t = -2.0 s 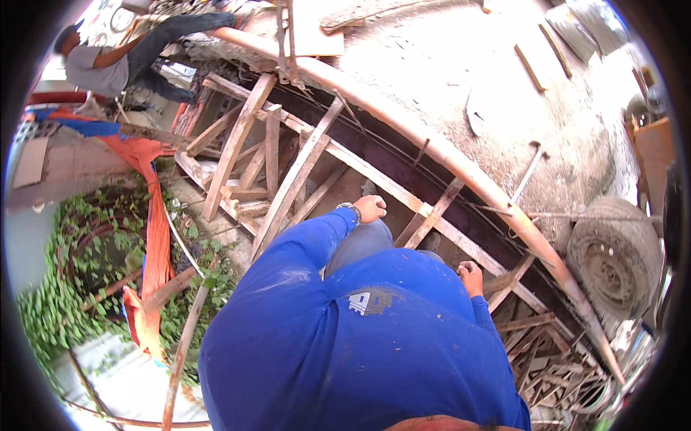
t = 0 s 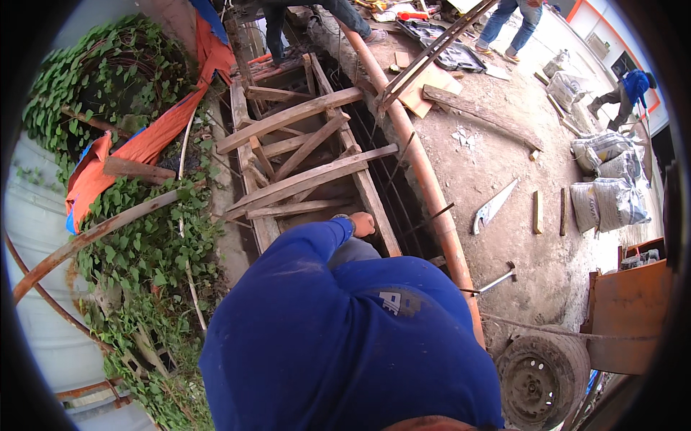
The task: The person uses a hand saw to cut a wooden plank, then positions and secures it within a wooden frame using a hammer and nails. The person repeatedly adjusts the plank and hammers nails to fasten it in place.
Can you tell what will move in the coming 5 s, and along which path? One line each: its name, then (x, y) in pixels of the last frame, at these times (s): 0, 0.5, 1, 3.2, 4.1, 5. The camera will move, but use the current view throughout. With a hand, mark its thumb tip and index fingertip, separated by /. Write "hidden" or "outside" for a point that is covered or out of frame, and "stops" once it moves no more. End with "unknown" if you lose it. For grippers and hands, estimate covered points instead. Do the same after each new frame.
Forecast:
left hand: (372, 233)/(371, 228) (370, 235)/(367, 232) (330, 252)/(330, 251) (334, 254)/(331, 254) (319, 254)/(316, 253) (322, 247)/(320, 247)

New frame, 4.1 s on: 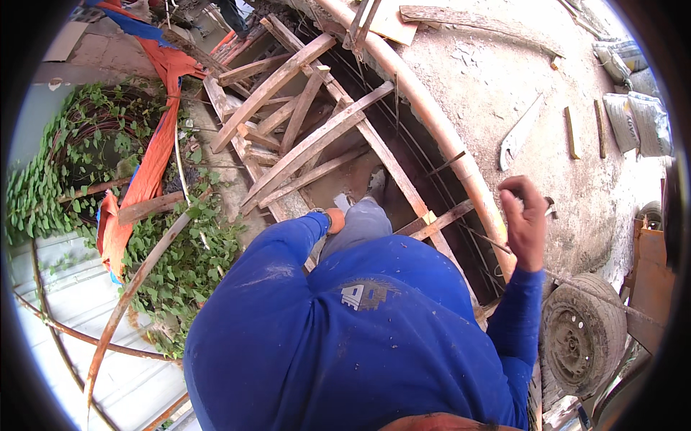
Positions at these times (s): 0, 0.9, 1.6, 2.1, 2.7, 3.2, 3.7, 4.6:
long orange pipe: (459, 157) (459, 157) (459, 157) (453, 139) (447, 142) (450, 135) (449, 142) (450, 144)
left hand: (338, 226)/(336, 225) (339, 218)/(338, 218) (334, 219)/(333, 218) (321, 222)/(320, 224) (364, 179)/(366, 178) (443, 114)/(445, 112) (453, 114)/(452, 114) (451, 118)/(451, 115)
right hand: (504, 194)/(504, 192) (456, 256)/(454, 257) (452, 244)/(451, 245) (482, 185)/(482, 183) (480, 173)/(480, 178) stops

